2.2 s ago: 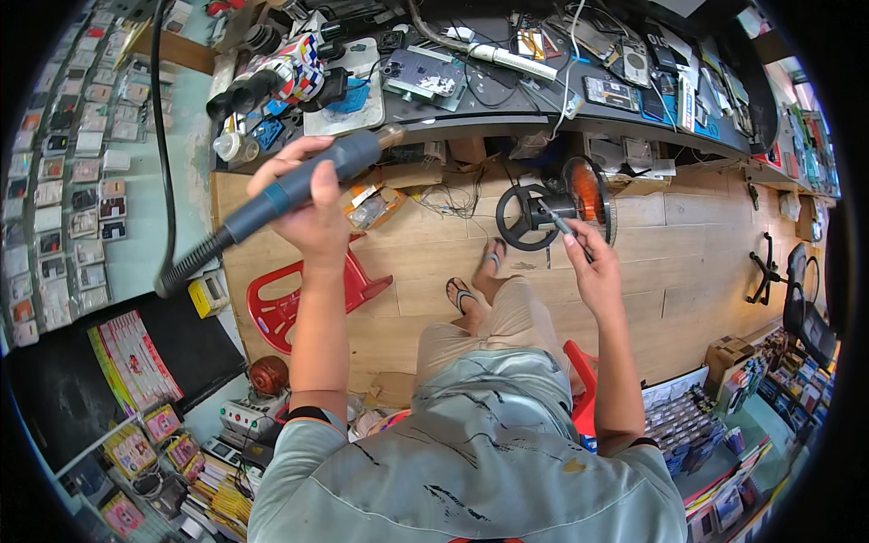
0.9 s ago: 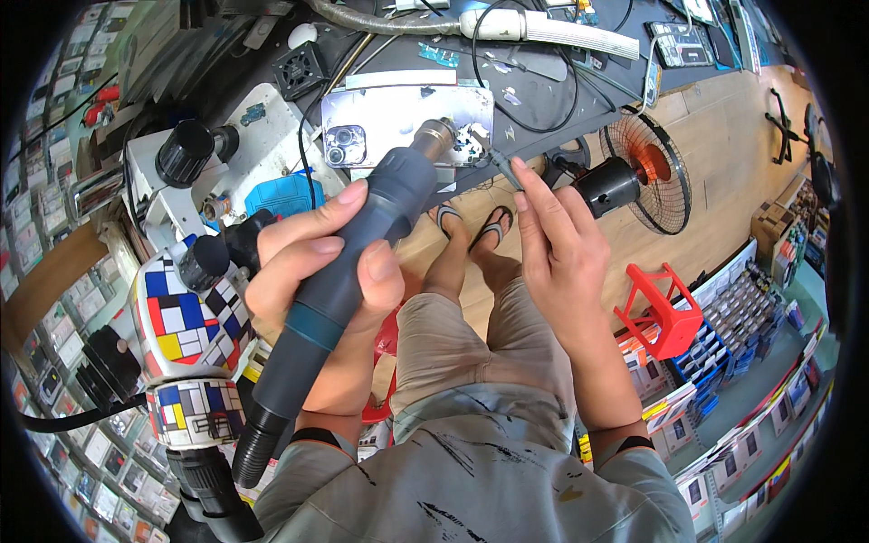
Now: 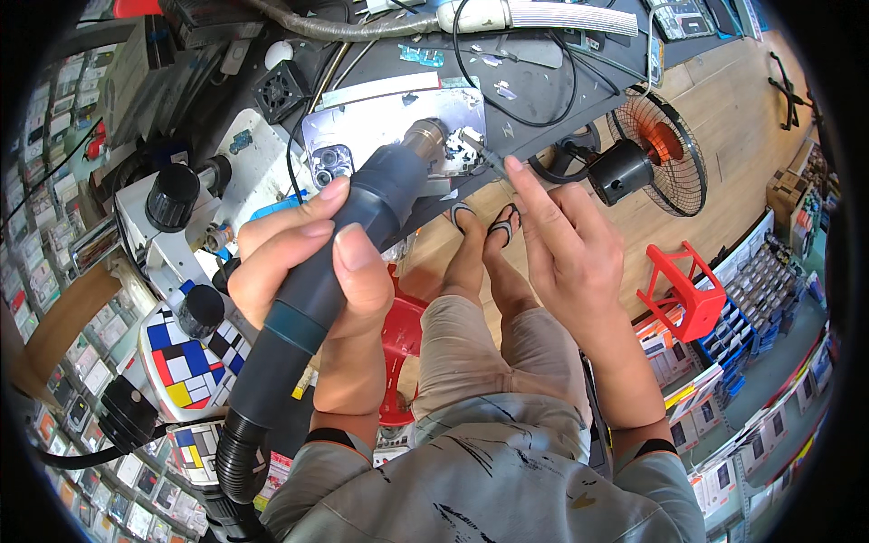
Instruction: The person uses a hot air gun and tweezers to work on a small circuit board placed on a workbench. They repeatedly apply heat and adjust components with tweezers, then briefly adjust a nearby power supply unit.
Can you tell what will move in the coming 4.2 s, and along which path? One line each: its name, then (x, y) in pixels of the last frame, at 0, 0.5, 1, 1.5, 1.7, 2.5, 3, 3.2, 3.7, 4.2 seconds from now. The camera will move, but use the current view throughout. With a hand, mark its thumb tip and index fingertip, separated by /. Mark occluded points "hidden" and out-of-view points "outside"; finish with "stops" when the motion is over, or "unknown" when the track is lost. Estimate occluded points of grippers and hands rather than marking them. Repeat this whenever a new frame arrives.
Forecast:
dark hot air gun with teal band: (330, 271) (336, 276) (331, 288) (332, 295) (338, 300) (333, 297) (334, 296) (333, 295) stops
left hand: (364, 225)/(291, 230) (353, 242)/(295, 240) (347, 254)/(290, 253) (334, 271)/(284, 273) (344, 273)/(292, 275) (358, 274)/(288, 274) (356, 267)/(289, 269) (338, 261)/(288, 266) (350, 264)/(286, 264) (336, 256)/(284, 261)
right hand: (529, 207)/(513, 157) (524, 214)/(511, 159) (530, 216)/(512, 166) (526, 222)/(503, 165) (517, 212)/(503, 164) stops

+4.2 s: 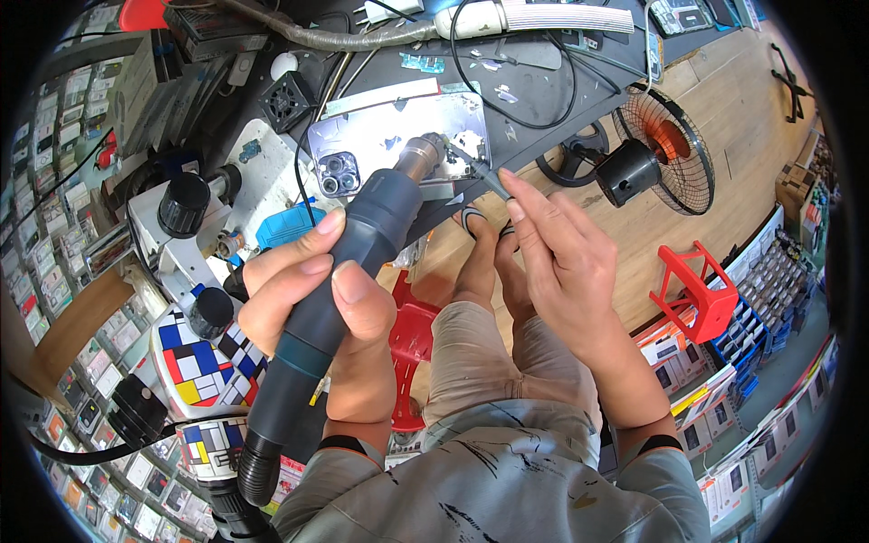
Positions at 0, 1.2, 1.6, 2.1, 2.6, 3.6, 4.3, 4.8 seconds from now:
dark hot air gun with teal band: (335, 292) (343, 303) (340, 316) (349, 332) (351, 317) (327, 254) (326, 254) (330, 277)
slim gray scraping tool: (492, 179) (487, 176) (490, 177) (495, 167) (499, 175) (490, 156) stops
left hand: (340, 259)/(291, 265) (349, 266)/(298, 269) (358, 272)/(306, 274) (375, 286)/(330, 293) (379, 258)/(327, 272) (364, 182)/(306, 202) (370, 184)/(311, 199) (350, 210)/(298, 227)
right hand: (515, 212)/(508, 170) (515, 218)/(503, 172) (512, 203)/(506, 168) (516, 182)/(507, 158) (521, 201)/(513, 162) (521, 208)/(510, 158) (505, 196)/(501, 154) (511, 202)/(501, 159)

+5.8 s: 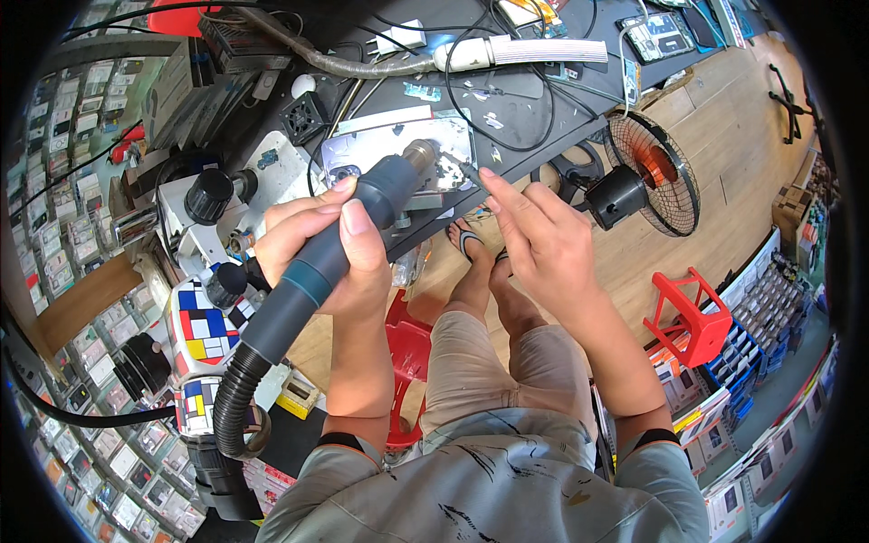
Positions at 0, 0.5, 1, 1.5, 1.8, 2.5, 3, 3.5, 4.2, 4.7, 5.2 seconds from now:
dark hot air gun with teal band: (330, 255) (327, 256) (325, 256) (323, 262) (321, 264) (329, 285) (439, 366) (428, 374) (350, 270) (339, 259) (335, 236)
slim gray scraping tool: (474, 176) (474, 176) (485, 180) (473, 181) (472, 181) (533, 196) (537, 195) (567, 251) (485, 195) (479, 188) (479, 169)
left hand: (346, 200)/(313, 211) (347, 199)/(311, 208) (346, 201)/(311, 209) (341, 207)/(308, 214) (342, 208)/(304, 215) (346, 238)/(301, 245) (464, 341)/(440, 345) (461, 347)/(424, 352) (374, 218)/(338, 224) (365, 206)/(327, 214) (372, 177)/(320, 187)
right hand: (498, 215)/(488, 173) (500, 203)/(490, 169) (505, 213)/(496, 175) (493, 216)/(489, 178) (496, 212)/(485, 174) (545, 229)/(540, 192) (549, 216)/(553, 194) (572, 269)/(572, 238) (494, 231)/(497, 187) (483, 234)/(492, 188) (488, 211)/(488, 170)

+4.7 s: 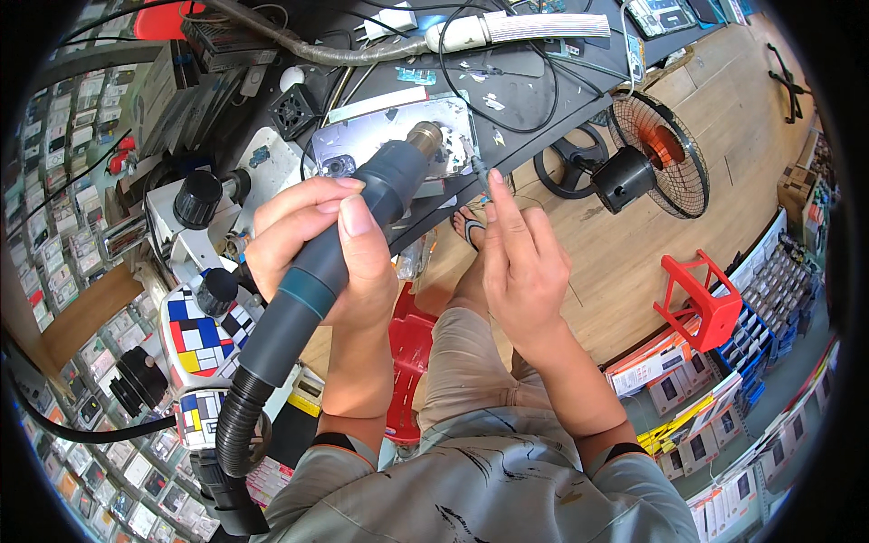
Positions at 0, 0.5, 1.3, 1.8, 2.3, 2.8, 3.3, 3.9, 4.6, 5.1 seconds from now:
dark hot air gun with teal band: (331, 258) (324, 233) (322, 197) (316, 187) (317, 186) (303, 189) (303, 180) (298, 177) stops
slim gray scraping tool: (482, 174) (480, 153) (472, 136) (466, 136) (470, 136) (479, 129) (471, 125) (471, 120) (468, 103) (464, 96)
purple smartphone in a clamp fixture: (392, 144) (398, 143) (405, 135) stops
left hand: (357, 198)/(316, 210) (362, 166)/(305, 181) (362, 128)/(320, 139) (362, 119)/(315, 128) (351, 115)/(319, 129) (342, 116)/(295, 130) (343, 111)/(301, 123) (340, 108)/(299, 122) (340, 96)/(301, 110) (334, 102)/(300, 119)
right hand: (488, 222)/(496, 173) (493, 198)/(491, 153) (480, 184)/(477, 136) (467, 179)/(478, 132) (472, 171)/(484, 135) (488, 169)/(487, 128) (492, 170)/(481, 123) (493, 166)/(478, 115) (503, 143)/(474, 100) (503, 126)/(468, 88)

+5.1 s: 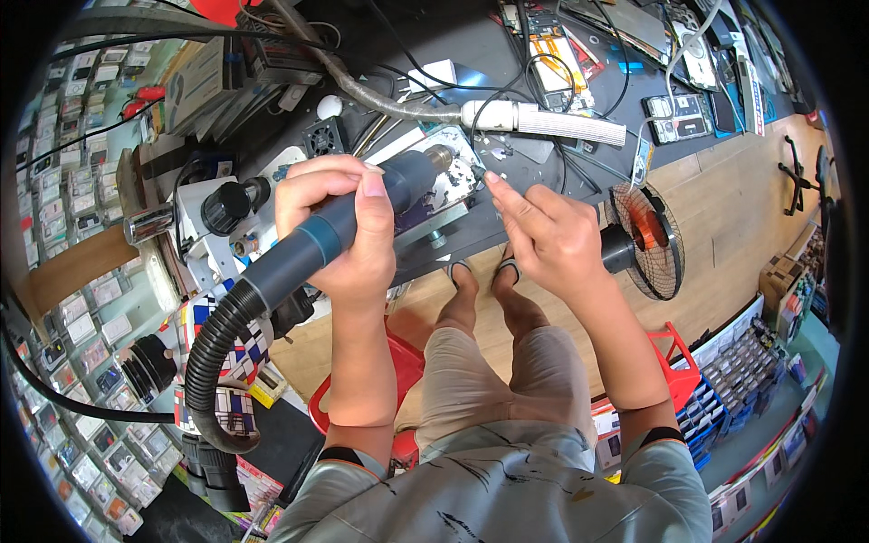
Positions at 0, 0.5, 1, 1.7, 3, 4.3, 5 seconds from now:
dark hot air gun with teal band: (335, 227) (335, 228) (324, 250) (320, 265) (336, 230) (337, 229) (334, 223)
slim gray scraping tool: (482, 175) (484, 176) (498, 190) (526, 147) (483, 165) (487, 175) (491, 174)
left hand: (377, 174)/(345, 182) (370, 173)/(338, 180) (345, 194)/(310, 206) (321, 215)/(289, 226) (370, 166)/(340, 180) stops
right hand: (507, 207)/(487, 173) (502, 202)/(493, 169) (515, 212)/(508, 179) (530, 177)/(528, 141) (512, 189)/(493, 158) (510, 202)/(498, 169) (511, 201)/(498, 164)

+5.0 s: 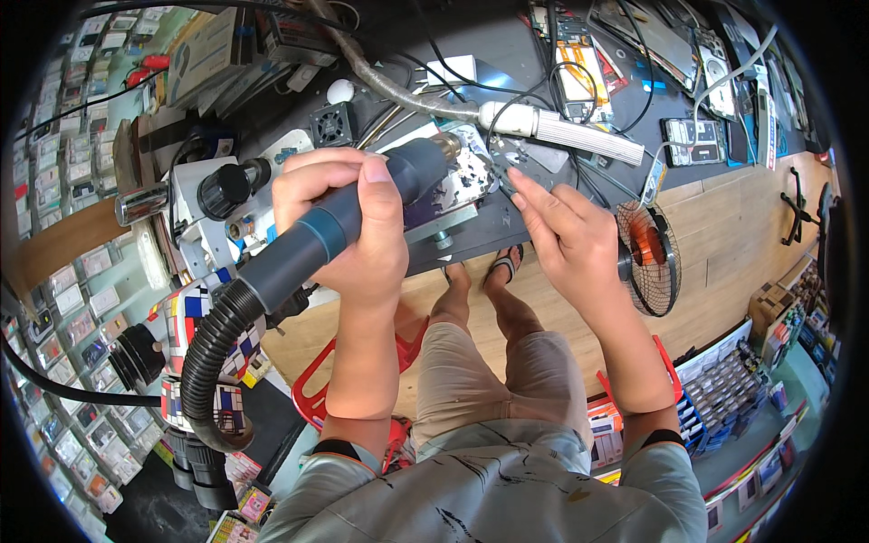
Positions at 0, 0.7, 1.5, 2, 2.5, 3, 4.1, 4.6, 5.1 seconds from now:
dark hot air gun with teal band: (341, 220) (339, 216) (310, 324) (337, 272) (336, 247) (334, 260) (343, 249) (329, 278) (317, 328)
slim gray scraping tool: (504, 179) (493, 158) (507, 150) (502, 170) (500, 155) (498, 156) (499, 156) (493, 159) (506, 170)
left hand: (381, 156)/(346, 170) (377, 152)/(347, 167) (274, 355)/(263, 333) (362, 210)/(322, 222) (367, 184)/(331, 195) (359, 202)/(320, 214) (373, 190)/(339, 200) (352, 224)/(317, 236) (324, 292)/(276, 299)
right hand: (521, 208)/(513, 170) (514, 185)/(501, 151) (533, 187)/(509, 153) (527, 186)/(513, 157) (530, 172)/(508, 146) (519, 161)/(509, 134) (527, 173)/(507, 146) (514, 167)/(500, 140) (527, 184)/(516, 157)

